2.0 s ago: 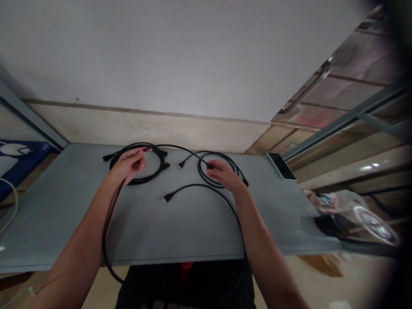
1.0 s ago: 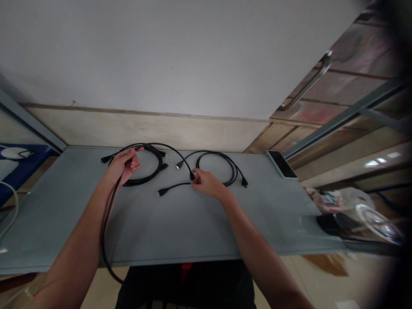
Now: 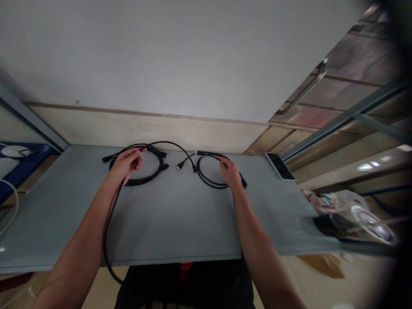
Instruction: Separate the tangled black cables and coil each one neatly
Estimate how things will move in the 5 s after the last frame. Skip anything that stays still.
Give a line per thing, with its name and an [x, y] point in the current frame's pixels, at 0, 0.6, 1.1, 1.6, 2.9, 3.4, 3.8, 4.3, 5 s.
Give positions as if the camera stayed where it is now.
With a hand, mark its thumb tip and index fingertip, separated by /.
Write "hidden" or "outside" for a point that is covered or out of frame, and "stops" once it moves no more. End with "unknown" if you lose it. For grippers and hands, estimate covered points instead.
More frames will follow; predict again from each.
black HDMI cable: [116, 276] [139, 261] [156, 260] [159, 259] [146, 260] [180, 241] [186, 250] [186, 252] [190, 234]
left hand: [142, 152]/[146, 150] [140, 151]/[143, 148] [140, 152]/[142, 149] [142, 151]/[143, 148] [157, 161]/[159, 161] [154, 159]/[151, 166] [162, 160]/[162, 162] [175, 174]/[173, 161] [173, 171]/[174, 167]
right hand: [221, 162]/[217, 158] [215, 141]/[211, 134] [210, 153]/[206, 151] [199, 161]/[194, 158] [188, 175]/[189, 179] [227, 148]/[228, 150] [217, 155]/[216, 156] [204, 167]/[204, 172] [204, 164]/[202, 171]

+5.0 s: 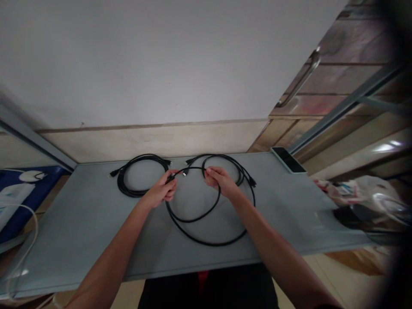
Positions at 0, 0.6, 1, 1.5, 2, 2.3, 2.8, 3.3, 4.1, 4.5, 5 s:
black HDMI cable: [203, 242] [193, 234] [193, 249] [192, 252] [193, 273] [196, 273] [190, 253] [190, 255] [191, 237] [189, 251] [188, 255]
left hand: [178, 179]/[179, 174] [170, 172]/[175, 175] [179, 180]/[182, 183] [180, 179]/[182, 178] [185, 190]/[183, 171] [186, 187]/[187, 184] [177, 182]/[177, 181] [179, 182]/[182, 179] [176, 180]/[178, 175] [178, 182]/[182, 177] [179, 182]/[181, 178]
right hand: [207, 168]/[207, 175] [215, 161]/[212, 167] [194, 185]/[191, 188] [200, 178]/[197, 183] [188, 196]/[180, 189] [189, 189]/[184, 186] [196, 181]/[193, 176] [194, 186]/[195, 187] [209, 168]/[208, 173] [194, 182]/[190, 178] [196, 177]/[194, 181]

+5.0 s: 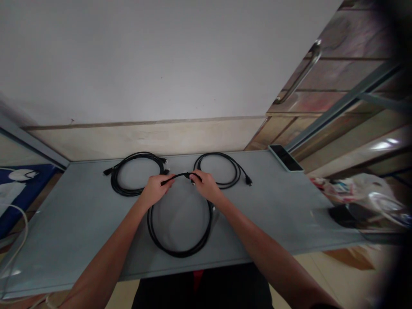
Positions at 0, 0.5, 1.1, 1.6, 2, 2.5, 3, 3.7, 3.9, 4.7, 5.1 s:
black HDMI cable: [181, 254] [180, 223] [181, 234] [180, 236] [183, 221] [188, 246] [189, 230] [191, 257] [193, 256] [192, 260] [191, 239]
left hand: [174, 180]/[176, 176] [167, 176]/[167, 170] [168, 179]/[171, 174] [172, 178]/[173, 173] [169, 176]/[168, 172] [177, 183]/[180, 181] [174, 182]/[177, 175] [178, 185]/[183, 180] [177, 184]/[181, 178] [179, 188]/[185, 186] [175, 184]/[178, 179]
right hand: [191, 175]/[189, 179] [210, 159]/[209, 164] [196, 174]/[193, 168] [197, 169]/[194, 169] [208, 163]/[206, 166] [190, 181]/[184, 178] [209, 162]/[206, 160] [188, 184]/[182, 179] [194, 176]/[188, 175] [187, 186]/[181, 183] [200, 171]/[196, 169]

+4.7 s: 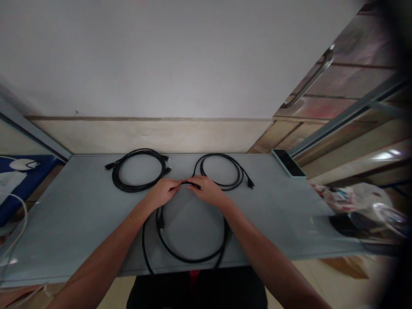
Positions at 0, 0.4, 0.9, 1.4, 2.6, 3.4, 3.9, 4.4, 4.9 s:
black HDMI cable: [191, 260] [191, 239] [192, 255] [195, 250] [190, 257] [182, 225] [181, 220] [183, 214] [179, 211]
left hand: [181, 187]/[187, 185] [177, 183]/[181, 178] [180, 188]/[184, 185] [152, 203]/[140, 208] [179, 183]/[178, 185] [170, 171]/[168, 174] [160, 163]/[162, 170] [167, 167]/[163, 171] [160, 166]/[155, 168]
right hand: [189, 186]/[183, 182] [203, 171]/[199, 169] [193, 182]/[188, 180] [198, 178]/[194, 177] [195, 179]/[193, 178] [198, 173]/[198, 181] [202, 169]/[196, 167] [204, 167]/[201, 162] [199, 172]/[197, 172]

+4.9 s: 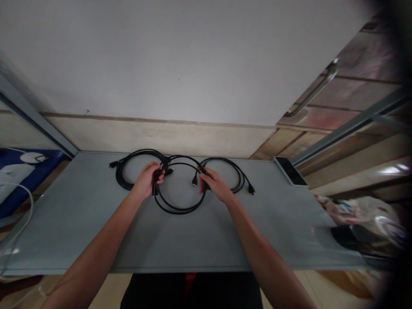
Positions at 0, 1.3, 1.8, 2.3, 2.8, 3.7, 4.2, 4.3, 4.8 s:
black HDMI cable: [180, 210] [156, 200] [138, 184] [141, 186] stops
thin black HDMI cable: [223, 175] [223, 175] [223, 175] [223, 175] [223, 175] [219, 185] [221, 187] [220, 188] [223, 192]
right hand: [201, 174]/[199, 174] [184, 171]/[179, 160] [163, 160]/[162, 150] [165, 162]/[166, 154] [223, 161]/[223, 157] [212, 159]/[208, 158] [213, 164]/[209, 163] [213, 165]/[210, 165] [225, 166]/[220, 164]

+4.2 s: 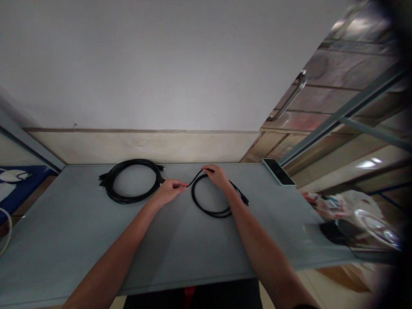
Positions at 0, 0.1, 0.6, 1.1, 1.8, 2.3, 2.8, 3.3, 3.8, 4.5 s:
thin black HDMI cable: [213, 193] [212, 194] [215, 198] [217, 196] [215, 195] [196, 213] [205, 198] [206, 193] [195, 193] [193, 196]
left hand: [188, 188]/[189, 186] [187, 188]/[188, 186] [159, 168]/[160, 167] [152, 183]/[156, 181] [182, 191]/[185, 190] [180, 177]/[182, 176] [158, 166]/[160, 167] [169, 173]/[170, 171] [175, 175]/[173, 167] [181, 187]/[179, 179]
right hand: [204, 170]/[201, 169] [204, 171]/[202, 171] [216, 172]/[211, 169] [218, 167]/[216, 167] [217, 165]/[222, 172] [194, 176]/[188, 172] [213, 172]/[208, 169] [214, 168]/[211, 163] [205, 166]/[204, 163] [205, 167]/[202, 165]

